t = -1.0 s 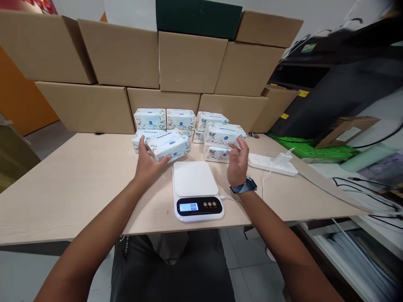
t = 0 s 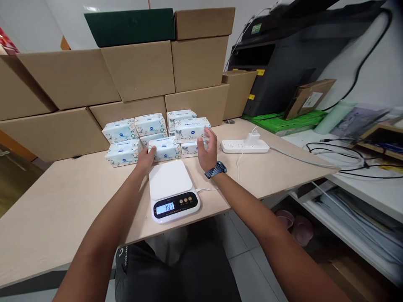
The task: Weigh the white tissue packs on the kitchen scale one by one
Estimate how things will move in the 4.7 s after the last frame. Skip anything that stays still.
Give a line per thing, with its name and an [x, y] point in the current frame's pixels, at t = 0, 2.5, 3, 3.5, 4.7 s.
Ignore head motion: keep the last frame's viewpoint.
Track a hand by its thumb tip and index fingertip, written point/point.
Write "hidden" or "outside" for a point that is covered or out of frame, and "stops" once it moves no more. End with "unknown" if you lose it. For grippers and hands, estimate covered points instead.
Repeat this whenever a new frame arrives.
white floral tissue pack: [123, 154] [123, 154] [123, 154] [116, 155] [172, 171]
left hand: [157, 144]/[155, 147] [136, 136]/[128, 131] [97, 161]/[100, 159] [76, 160]/[106, 152] [148, 187]/[150, 168]
right hand: [199, 137]/[202, 128] [226, 131]/[236, 124] [127, 146]/[134, 147] unknown

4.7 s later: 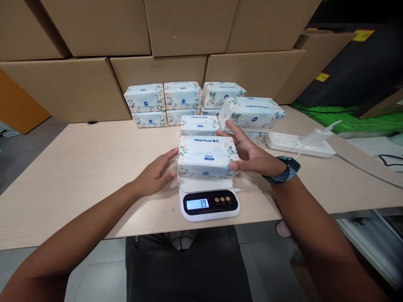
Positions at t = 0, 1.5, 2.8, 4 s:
white floral tissue pack: [207, 157] [207, 158] [189, 102] [202, 109]
left hand: [178, 172]/[178, 148] [159, 152]/[166, 140] [184, 99]/[176, 90] [199, 120]/[189, 115]
right hand: [227, 167]/[222, 121] [262, 116]/[224, 121] [263, 124]/[328, 91] [282, 110]/[270, 108]

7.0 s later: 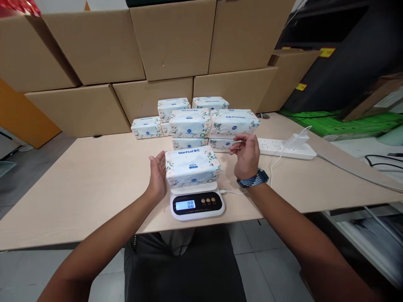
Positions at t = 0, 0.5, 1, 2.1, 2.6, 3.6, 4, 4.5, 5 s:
white floral tissue pack: [192, 166] [192, 166] [192, 166] [191, 137] [192, 144] [213, 148] [208, 146] [193, 156] [191, 152]
white digital kitchen scale: [196, 195] [196, 195] [196, 195] [196, 195] [196, 195] [194, 190] [200, 220] [200, 216] [198, 219]
right hand: [254, 132]/[236, 138] [250, 134]/[232, 137] [245, 137]/[227, 139] [215, 152]/[210, 144] [209, 152]/[211, 140] [222, 159]/[232, 121] [216, 155]/[227, 123] [200, 166]/[203, 142] [190, 217]/[185, 192]

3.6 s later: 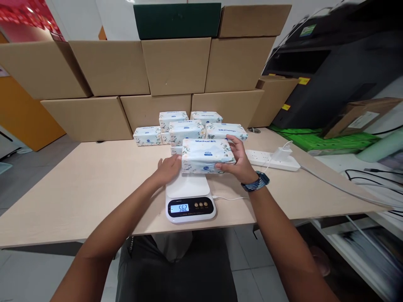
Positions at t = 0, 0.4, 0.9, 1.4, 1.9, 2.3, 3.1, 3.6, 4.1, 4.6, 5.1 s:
white floral tissue pack: [207, 156] [203, 155] [189, 163] [188, 157] stops
white digital kitchen scale: [190, 195] [194, 224] [194, 221] [192, 224] [194, 222] [193, 213] [192, 208] [192, 212] [194, 215] stops
left hand: [184, 159]/[186, 158] [192, 195]/[188, 184] [165, 137]/[165, 141] [178, 127]/[173, 123] [176, 121]/[170, 119] [168, 107]/[160, 100] [200, 258]/[205, 223] [155, 149]/[148, 133] [161, 142]/[153, 126] [154, 142]/[146, 128] [148, 146]/[141, 130]
right hand: [214, 166]/[224, 134] [209, 163]/[220, 135] [196, 173]/[199, 151] [184, 219]/[180, 197] [186, 216]/[175, 194] [186, 207]/[177, 188] [184, 197]/[180, 187] [193, 177]/[193, 178] [196, 177]/[195, 178] [197, 178]/[194, 174] [186, 154]/[185, 133]

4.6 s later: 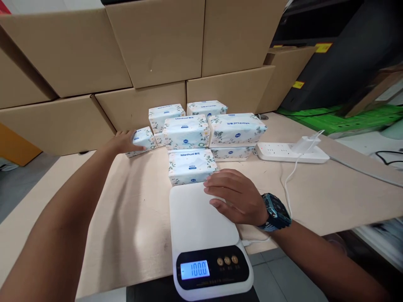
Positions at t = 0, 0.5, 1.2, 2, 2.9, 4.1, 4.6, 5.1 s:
white floral tissue pack: [141, 141] [138, 144] [199, 214] [208, 208] stops
left hand: [146, 147]/[135, 130] [140, 153]/[128, 134] [146, 261]/[125, 170] [106, 187]/[133, 154] [147, 209]/[139, 158] [143, 219]/[142, 160] [146, 213]/[142, 155] [130, 252]/[82, 179]
right hand: [211, 202]/[204, 195] [191, 170]/[185, 137] [226, 202]/[218, 141] unknown

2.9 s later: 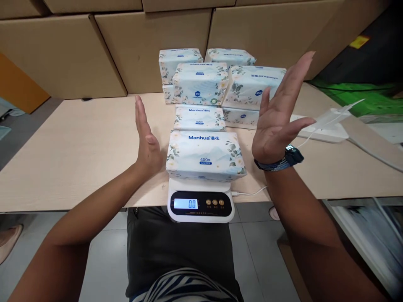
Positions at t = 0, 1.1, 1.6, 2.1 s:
left hand: [146, 146]/[141, 97] [142, 150]/[143, 94] [145, 145]/[144, 92] [128, 161]/[76, 81]
right hand: [302, 112]/[293, 46] [289, 127]/[281, 57] [284, 132]/[277, 63] [302, 116]/[272, 89]

